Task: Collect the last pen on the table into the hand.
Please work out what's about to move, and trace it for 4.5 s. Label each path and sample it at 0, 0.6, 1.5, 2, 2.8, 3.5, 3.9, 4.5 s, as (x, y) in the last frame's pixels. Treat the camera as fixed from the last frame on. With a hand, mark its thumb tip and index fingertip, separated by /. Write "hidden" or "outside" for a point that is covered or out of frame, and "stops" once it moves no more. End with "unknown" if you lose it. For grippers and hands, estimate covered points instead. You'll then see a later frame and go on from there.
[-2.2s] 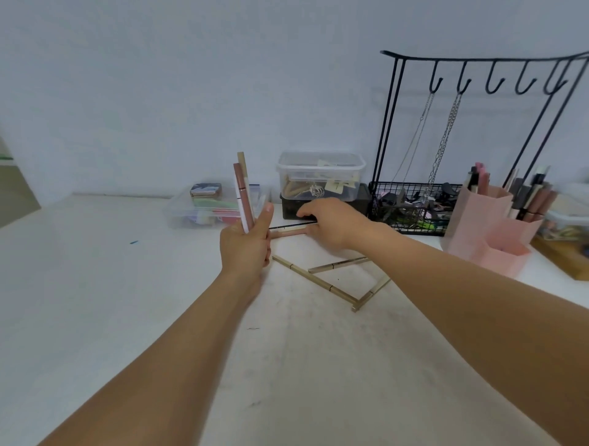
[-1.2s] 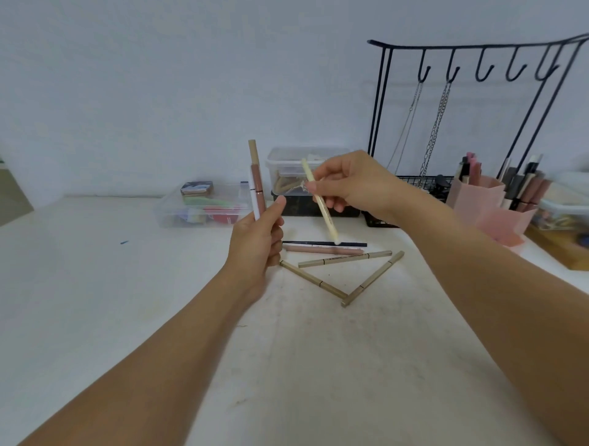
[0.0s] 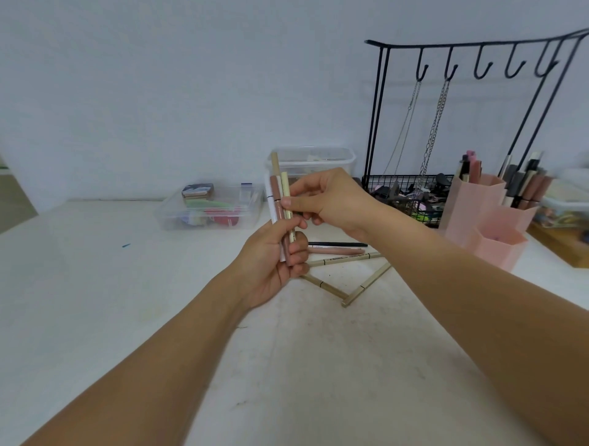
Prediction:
bunch of pens: (280, 210) (252, 202) (274, 205) (274, 208) (255, 204) (264, 202) (275, 209) (269, 208)
cream pen: (288, 208) (261, 200) (278, 205) hidden hidden hidden hidden hidden
pink pen: (329, 251) (324, 251) (286, 209) (281, 211) (262, 201) (272, 196) hidden hidden
black pen: (329, 245) (329, 245) (329, 245) (329, 245) (320, 245) (296, 198) (284, 212) (272, 205)
left hand: (302, 220)/(305, 228) (278, 200)/(269, 224) (275, 188)/(295, 228) (301, 210)/(302, 219) (286, 212)/(272, 232) (293, 199)/(291, 229) (317, 226)/(303, 232) (300, 214)/(288, 232)
right hand: (282, 205)/(287, 203) (317, 252)/(321, 245) (286, 205)/(283, 209) (283, 210)/(283, 205) (321, 252)/(324, 248) (292, 194)/(289, 192) (284, 208)/(287, 204) (291, 208)/(300, 221)

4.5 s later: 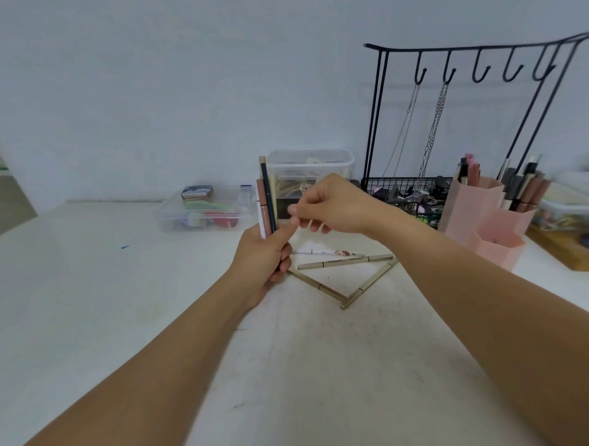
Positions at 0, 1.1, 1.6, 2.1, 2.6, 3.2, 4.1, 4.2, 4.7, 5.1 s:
bunch of pens: (268, 210) (260, 206) (279, 213) (263, 208) (263, 209) (278, 212) (253, 208) (253, 208) (267, 210) (278, 215)
black pen: (270, 207) (262, 201) (277, 215) (266, 210) (266, 209) (282, 211) (251, 212) (250, 212) (266, 211) (279, 214)
white patterned pen: (326, 253) (308, 198) (287, 220) hidden hidden hidden hidden hidden hidden hidden
gold pen: (345, 262) (345, 262) (345, 262) (345, 262) (343, 250) (289, 197) (251, 193) (252, 193) hidden hidden
gold pen: (314, 283) (314, 283) (314, 283) (314, 283) (314, 283) (314, 283) (312, 283) (313, 283) (303, 187) (285, 209)
left hand: (298, 216)/(287, 234) (287, 206)/(280, 233) (300, 211)/(303, 236) (292, 209)/(282, 230) (292, 215)/(276, 235) (309, 217)/(302, 233) (288, 211)/(271, 232) (287, 210)/(272, 230) (291, 201)/(289, 232) (313, 223)/(304, 236)
right hand: (290, 210)/(299, 222) (309, 198)/(309, 204) (292, 219)/(289, 215) (331, 236)/(331, 230) (344, 253)/(347, 251) (288, 203)/(290, 205) (291, 274)/(314, 274) (295, 284)/(315, 279) (303, 194)/(306, 202) (283, 220)/(290, 226)

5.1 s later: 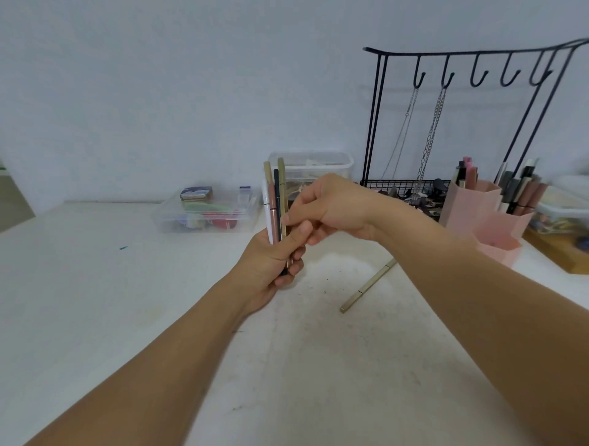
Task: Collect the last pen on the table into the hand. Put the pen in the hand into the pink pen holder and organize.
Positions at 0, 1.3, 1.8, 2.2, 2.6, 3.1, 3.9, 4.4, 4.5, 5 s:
bunch of pens: (277, 217) (289, 220) (322, 218) (447, 246) (544, 217) (530, 186) (471, 202) (463, 216) (463, 222) (462, 231)
gold pen: (371, 283) (301, 221) hidden hidden hidden hidden hidden hidden hidden hidden
pink pen holder: (483, 223) (483, 223) (483, 223) (483, 223) (483, 223) (483, 223) (430, 246) stops
left hand: (312, 225)/(303, 238) (336, 244)/(309, 242) (329, 246)/(331, 245) (385, 290)/(374, 270) (430, 263)/(433, 251) (442, 260)/(444, 246) (472, 288)/(409, 188) (471, 287)/(403, 191) (475, 286)/(402, 191) (463, 282)/(394, 192)
right hand: (282, 222)/(289, 228) (298, 220)/(295, 217) (281, 224)/(286, 242) (411, 219)/(422, 250) (506, 186)/(515, 221) (501, 164)/(503, 185) (441, 180)/(436, 200) (437, 194)/(474, 169) (445, 183)/(500, 151) (481, 171)/(536, 139)

